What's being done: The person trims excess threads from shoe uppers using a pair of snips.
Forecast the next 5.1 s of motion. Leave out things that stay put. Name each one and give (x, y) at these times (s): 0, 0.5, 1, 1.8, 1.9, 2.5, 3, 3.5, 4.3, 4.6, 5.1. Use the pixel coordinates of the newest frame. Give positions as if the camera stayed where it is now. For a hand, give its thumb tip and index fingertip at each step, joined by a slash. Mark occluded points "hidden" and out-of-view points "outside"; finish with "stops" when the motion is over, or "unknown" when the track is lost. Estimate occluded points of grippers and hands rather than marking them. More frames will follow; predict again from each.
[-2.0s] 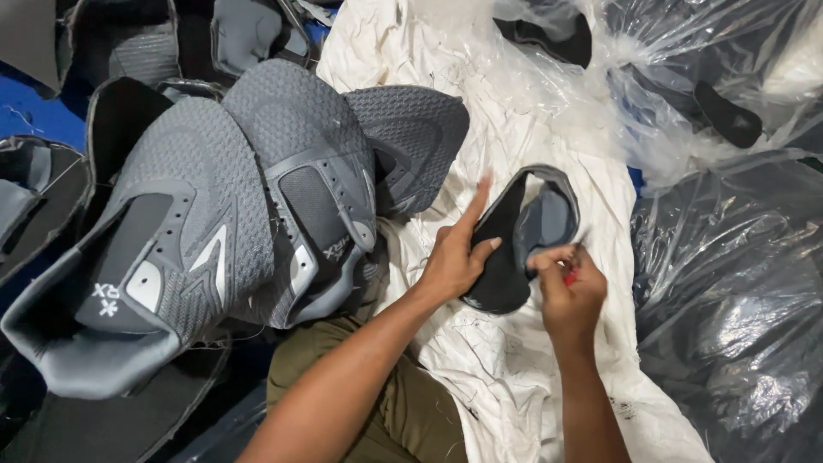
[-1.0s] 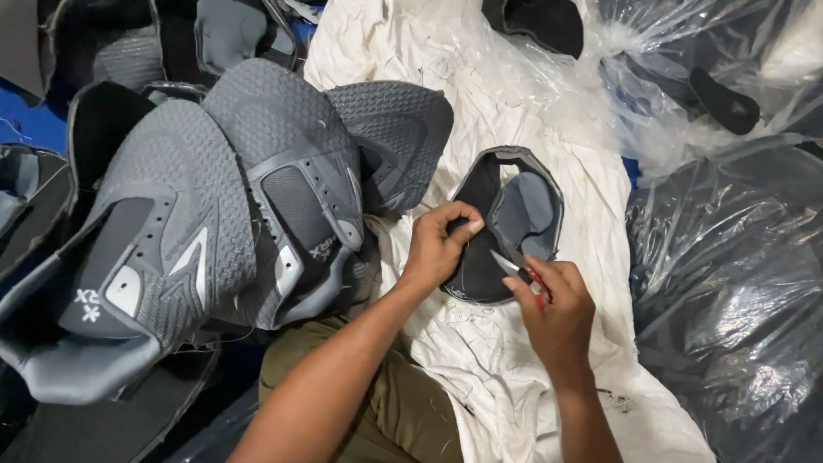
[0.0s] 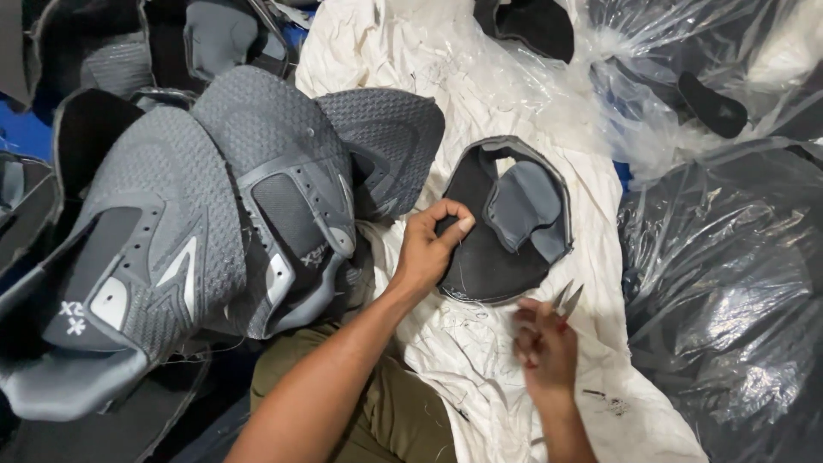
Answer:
red-handled thread snips: (561, 309) (632, 306) (569, 301) (563, 308) (556, 303) (620, 301) (644, 321) (566, 335) (558, 401) (568, 338) (568, 308)
grey shoe upper with black lining: (505, 221) (627, 220) (579, 212) (563, 225) (547, 222) (510, 263) (507, 259) (501, 244) (499, 236) (502, 240) (505, 241)
left hand: (472, 221)/(469, 224) (455, 239)/(458, 212) (502, 257)/(497, 250) (507, 271)/(505, 245) (497, 248)/(497, 239) (465, 231)/(465, 189) (460, 228)/(459, 186) (455, 221)/(455, 185) (445, 224)/(446, 181) (445, 223)/(449, 183) (446, 220)/(450, 187)
right hand: (547, 301)/(530, 303) (616, 272)/(614, 277) (560, 263)/(566, 266) (551, 273)/(552, 272) (542, 270)/(543, 271) (575, 291)/(590, 269) (616, 295)/(614, 296) (589, 315)/(551, 317) (574, 378)/(546, 392) (585, 304)/(558, 321) (584, 278)/(561, 289)

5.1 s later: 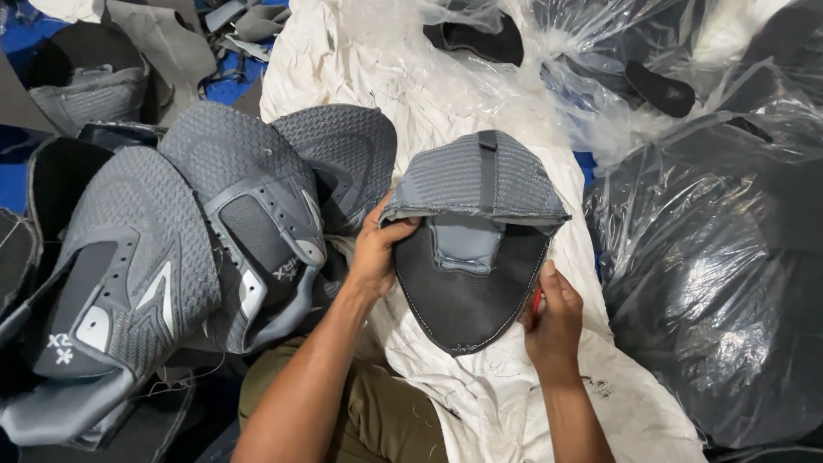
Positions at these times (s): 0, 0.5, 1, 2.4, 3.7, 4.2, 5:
red-handled thread snips: (538, 296) (539, 285) (539, 287) (573, 281) (551, 289) (515, 296) (503, 287)
grey shoe upper with black lining: (472, 239) (472, 239) (470, 233) (467, 216) (480, 206) (458, 207) (461, 212)
left hand: (414, 225)/(415, 193) (413, 225)/(414, 195) (410, 224)/(408, 192) (413, 234)/(412, 187) (443, 245)/(448, 218) (460, 243)/(468, 255) (468, 253)/(466, 278)
right hand: (549, 265)/(530, 278) (559, 254)/(534, 270) (561, 270)/(533, 284) (595, 262)/(561, 272) (520, 274)/(530, 291) (491, 291)/(495, 284) (485, 298)/(513, 285)

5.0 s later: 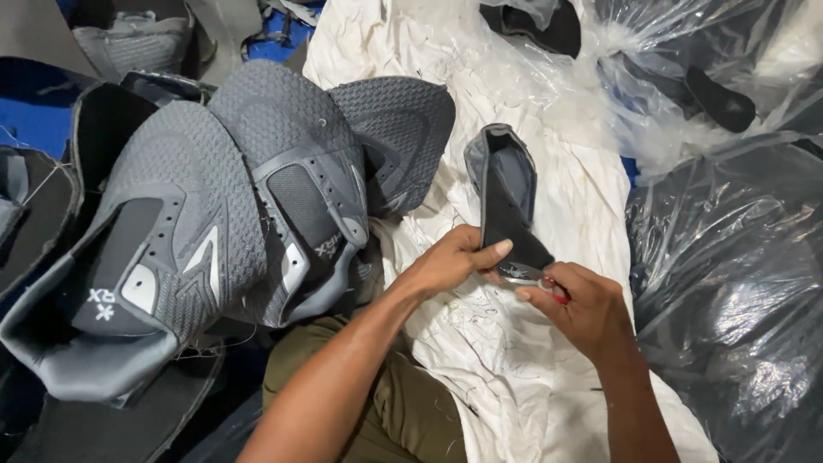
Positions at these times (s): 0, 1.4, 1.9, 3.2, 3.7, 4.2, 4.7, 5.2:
red-handled thread snips: (543, 284) (531, 277) (534, 279) (536, 289) (559, 322) (544, 282) (514, 321) (580, 329)
grey shoe upper with black lining: (505, 203) (504, 201) (504, 201) (508, 205) (510, 204) (516, 195) (513, 195) (529, 195)
left hand: (509, 246)/(502, 271) (498, 227)/(504, 262) (498, 231)/(506, 262) (505, 242)/(505, 270) (502, 239)/(500, 263) (505, 245)/(502, 264) (502, 240)/(503, 261) (507, 250)/(502, 269)
right hand: (523, 293)/(553, 284) (509, 279)/(538, 280) (512, 277)/(537, 286) (516, 285)/(544, 303) (533, 337)/(552, 342) (520, 279)/(544, 301) (497, 324)/(523, 327) (539, 331)/(550, 325)

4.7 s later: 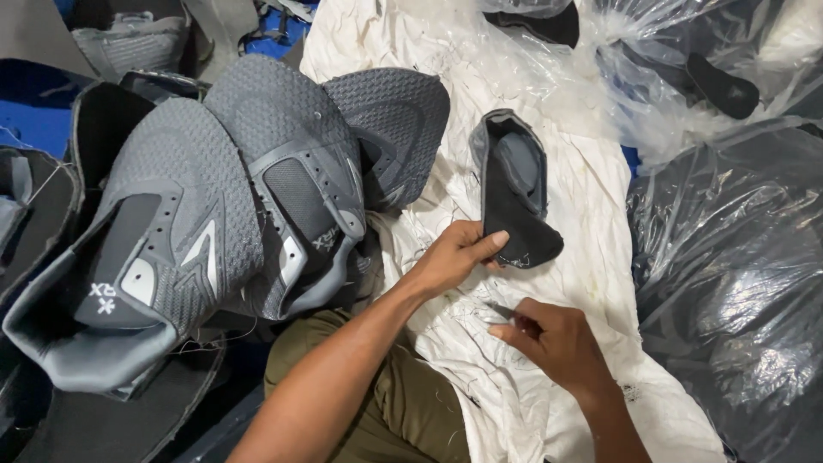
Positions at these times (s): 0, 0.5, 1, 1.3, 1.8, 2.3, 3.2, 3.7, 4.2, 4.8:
red-handled thread snips: (517, 318) (584, 324) (585, 308) (640, 316) (591, 304) (599, 298) (546, 273) (536, 272) (538, 282) (532, 274)
grey shoe upper with black lining: (514, 190) (531, 191) (572, 223) (624, 235) (588, 214) (593, 210) (556, 211) (555, 206) (556, 214) (554, 215)
left hand: (504, 236)/(506, 257) (509, 246)/(505, 266) (520, 286)/(523, 246) (473, 279)/(504, 235) (519, 275)/(520, 235) (506, 267)/(527, 239) (500, 234)/(513, 223) stops
right hand: (501, 321)/(527, 324) (543, 327)/(553, 321) (555, 280)/(558, 298) (610, 287)/(619, 301) (569, 271)/(576, 283) (576, 263)/(584, 288) (527, 279)/(545, 259) (517, 273)/(535, 258) (521, 283)/(534, 271) (517, 277)/(532, 262)

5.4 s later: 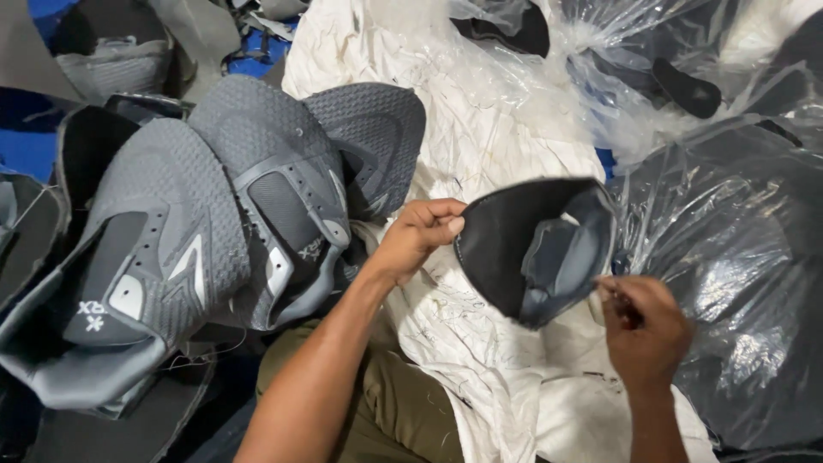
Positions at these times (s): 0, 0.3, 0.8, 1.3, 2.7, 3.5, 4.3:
red-handled thread snips: (622, 306) (566, 330) (525, 346) (621, 310) (587, 325) (575, 312) (568, 312)
grey shoe upper with black lining: (535, 250) (509, 271) (504, 251) (491, 249) stops
left hand: (462, 222)/(478, 218) (461, 219)/(476, 218) (470, 233)/(467, 210) (462, 218)/(470, 206) (456, 212)/(465, 205) stops
right hand: (598, 288)/(604, 282) (570, 330)/(551, 302) (526, 330)/(518, 320) (585, 295)/(598, 284) (594, 284)/(574, 286) (571, 297)/(565, 300) (567, 278)/(560, 291)

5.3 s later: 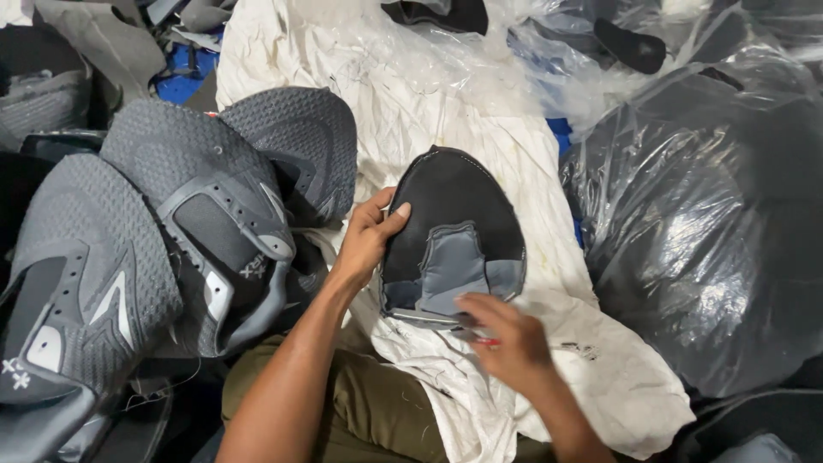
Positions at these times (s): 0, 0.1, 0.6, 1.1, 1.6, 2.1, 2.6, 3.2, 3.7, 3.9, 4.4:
red-handled thread snips: (481, 338) (458, 337) hidden hidden hidden (381, 147) (511, 134) (570, 255) (565, 284) (559, 286) (557, 284)
grey shoe upper with black lining: (453, 238) (451, 240) (645, 249) (738, 454) hidden hidden hidden hidden hidden hidden hidden
grey knit shoe upper: (296, 149) (296, 149) (296, 149) (296, 149) (296, 149) (300, 153) (436, 149) (515, 244) (503, 254) (524, 261) (524, 262)
left hand: (409, 207)/(420, 195) (407, 206)/(418, 195) (373, 193)/(390, 200) (391, 213)/(399, 217) (354, 212)/(355, 214) (345, 202)/(342, 213) (424, 222)/(403, 205) (475, 256)/(455, 236) (484, 303)/(450, 287) (522, 336)/(504, 300) (522, 258)/(535, 244)
right hand: (466, 333)/(467, 297) (456, 335)/(450, 304) (644, 366)/(630, 337) outside (599, 366)/(613, 346) (351, 163)/(360, 140) (478, 142)/(511, 154) (548, 249)/(555, 262) (541, 287)/(542, 277) (535, 291)/(539, 280) (531, 294)/(537, 280)

